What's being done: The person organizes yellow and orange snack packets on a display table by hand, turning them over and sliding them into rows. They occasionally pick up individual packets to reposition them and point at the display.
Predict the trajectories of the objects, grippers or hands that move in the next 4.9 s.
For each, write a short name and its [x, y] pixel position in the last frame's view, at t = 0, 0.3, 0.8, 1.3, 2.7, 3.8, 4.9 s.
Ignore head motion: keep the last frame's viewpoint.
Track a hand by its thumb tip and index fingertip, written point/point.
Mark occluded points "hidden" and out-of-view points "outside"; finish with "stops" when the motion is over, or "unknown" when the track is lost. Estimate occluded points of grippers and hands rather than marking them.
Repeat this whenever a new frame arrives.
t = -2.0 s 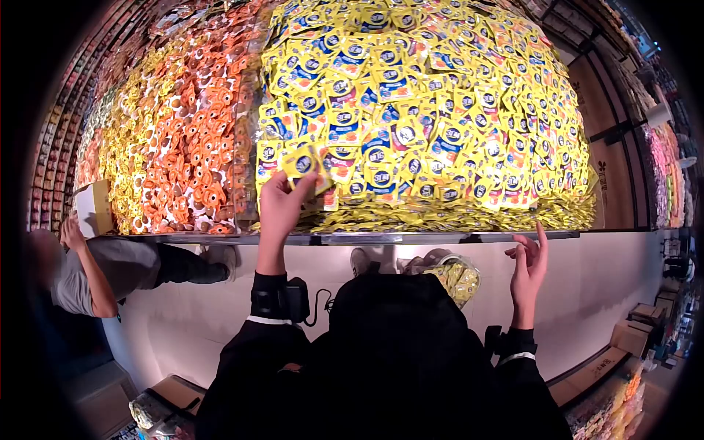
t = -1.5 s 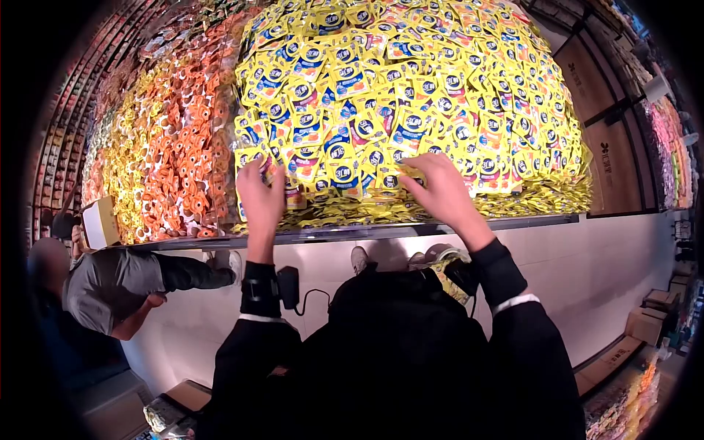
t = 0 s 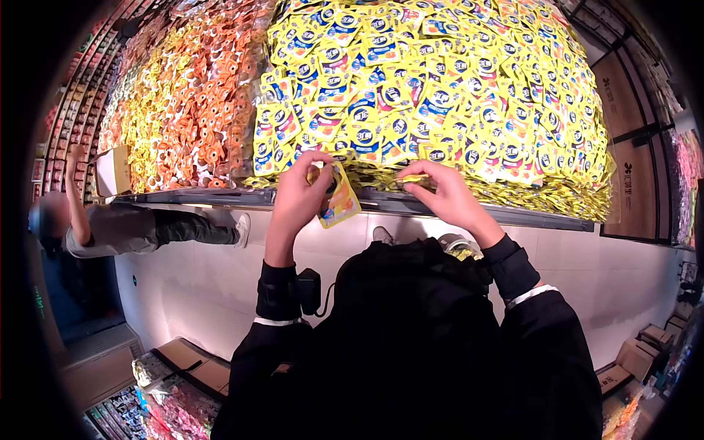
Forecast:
yellow snack packet: [336, 196] [344, 216] [359, 224] [357, 224] [408, 189] [408, 183] hidden
yellow snack packet: [414, 178] [406, 180] [385, 189] [388, 186] hidden hidden hidden
left hand: [329, 166]/[328, 160] [352, 184]/[352, 160] [376, 201]/[376, 178] [375, 200]/[374, 179] [395, 187]/[394, 181] [394, 185]/[396, 179] [341, 166]/[347, 151]
right hand: [407, 186]/[403, 173] [399, 185]/[398, 175] [396, 186]/[396, 179] [395, 191]/[396, 180] [432, 196]/[429, 187] [429, 190]/[427, 182] [416, 139]/[417, 114]

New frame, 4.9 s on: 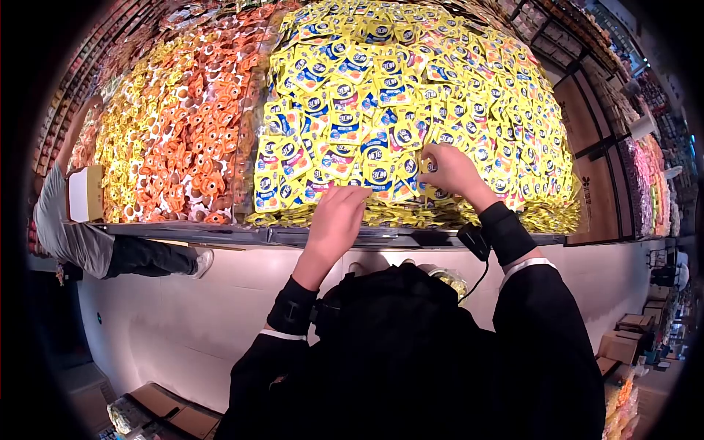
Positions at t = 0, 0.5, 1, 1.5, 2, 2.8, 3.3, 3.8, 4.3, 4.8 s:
yellow snack packet: hidden hidden [501, 154] [483, 210] [466, 215] [447, 222] [453, 216] hidden hidden hidden
left hand: [362, 203]/[368, 189] [398, 186]/[404, 166] [415, 188]/[422, 176] [438, 223]/[438, 206] [423, 225]/[425, 212] [427, 225]/[421, 219] [431, 228]/[429, 215] [450, 226]/[446, 225] stops
right hand: [422, 178]/[422, 154] [462, 162]/[467, 156] [493, 150]/[513, 149] [487, 214]/[487, 202] [467, 221]/[463, 208] [460, 227]/[458, 220] [470, 223]/[467, 214] [501, 149]/[499, 140] [475, 149]/[490, 143] [478, 155]/[492, 152]

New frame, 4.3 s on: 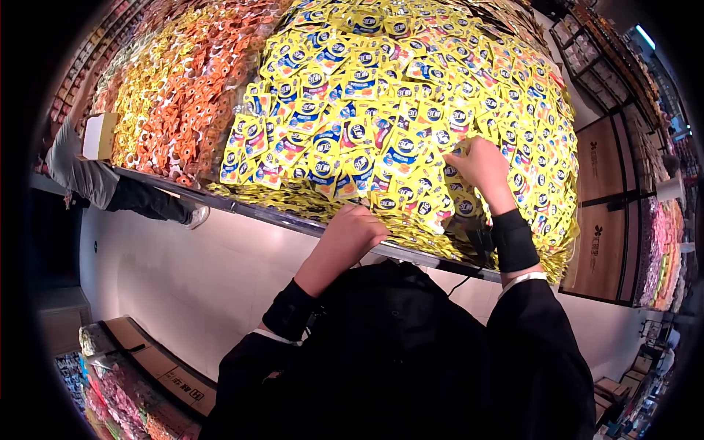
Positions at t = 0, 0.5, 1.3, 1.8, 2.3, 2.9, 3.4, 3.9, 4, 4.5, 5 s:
yellow snack packet: [451, 167] [457, 176] [469, 241] [451, 263] [431, 248] [420, 242] [408, 239] [404, 237] hidden hidden hidden
left hand: [384, 240]/[379, 236] [383, 239]/[380, 232] [383, 238]/[381, 232] [390, 242]/[389, 231] [386, 237]/[385, 230] [386, 236]/[384, 231] [386, 235]/[385, 229] [384, 235]/[385, 229] [385, 236]/[385, 230] [399, 245]/[396, 236] [403, 242]/[398, 233]
right hand: [444, 160]/[467, 157] [449, 168]/[470, 168] [479, 235]/[485, 224] [441, 262]/[447, 254] [434, 254]/[433, 243] [424, 245]/[426, 237] [421, 245]/[419, 238] [416, 248]/[417, 242] [419, 240]/[421, 233] [463, 173]/[462, 169] [475, 187]/[475, 183]

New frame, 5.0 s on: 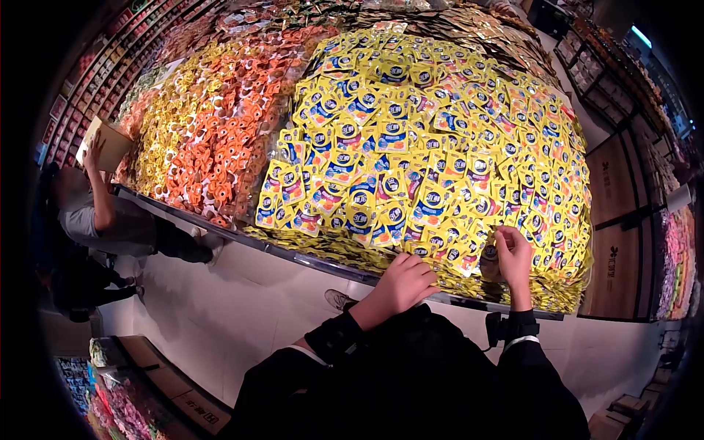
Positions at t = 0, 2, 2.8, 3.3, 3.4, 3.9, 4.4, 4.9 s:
yellow snack packet: hidden [463, 162] [519, 280] [477, 297] [479, 291] [467, 289] hidden hidden
right hand: [497, 231]/[497, 227] [459, 148]/[470, 139] [517, 280]/[521, 266] [482, 301]/[481, 292] [484, 299]/[484, 289] [472, 295]/[471, 286] [457, 288]/[457, 287] [464, 296]/[464, 292]

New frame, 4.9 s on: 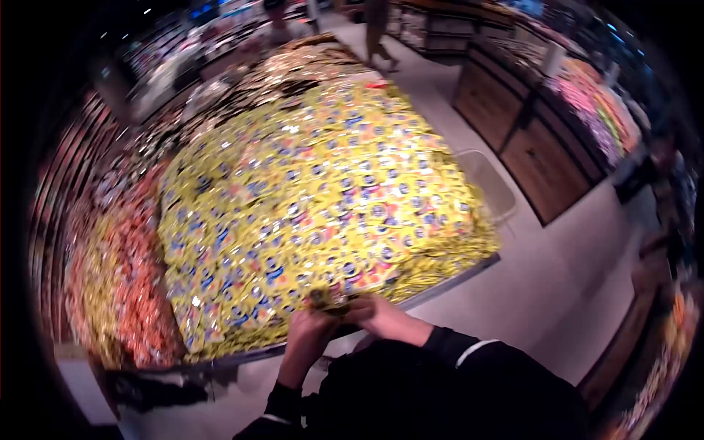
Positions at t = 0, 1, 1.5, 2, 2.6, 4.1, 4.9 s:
yellow snack packet: hidden hidden hidden hidden hidden [436, 218] [361, 309]
left hand: [338, 324]/[334, 322] [268, 326]/[259, 315] unknown
right hand: [352, 320]/[349, 317] [335, 285]/[336, 274] unknown

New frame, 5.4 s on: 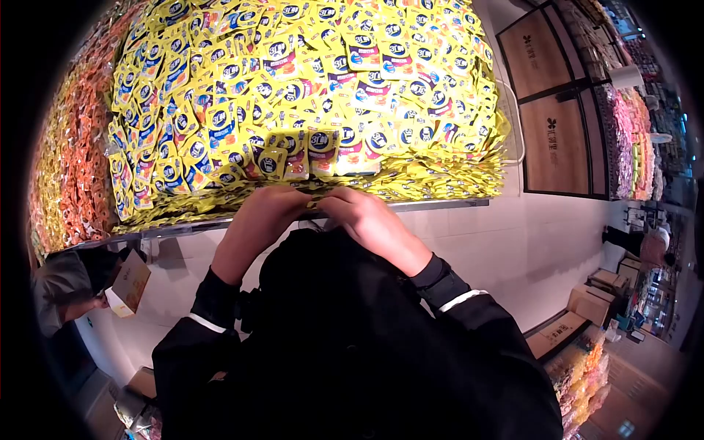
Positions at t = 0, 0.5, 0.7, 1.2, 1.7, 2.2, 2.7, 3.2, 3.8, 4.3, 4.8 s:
left hand: [302, 209]/[306, 198] [312, 211]/[305, 201] [312, 209]/[304, 199] [312, 212]/[306, 201] [218, 215]/[216, 198] [144, 252]/[158, 218] [137, 269]/[162, 262] [201, 249]/[182, 213] [212, 247]/[183, 214] [211, 248]/[185, 216] [213, 250]/[187, 219]
right hand: [336, 214]/[320, 200] [330, 207]/[332, 201] [333, 204]/[335, 199] [331, 205]/[334, 199] [386, 206]/[384, 198] [436, 184]/[407, 179] [413, 195]/[401, 186] [360, 240]/[370, 194] [347, 242]/[358, 194] stops

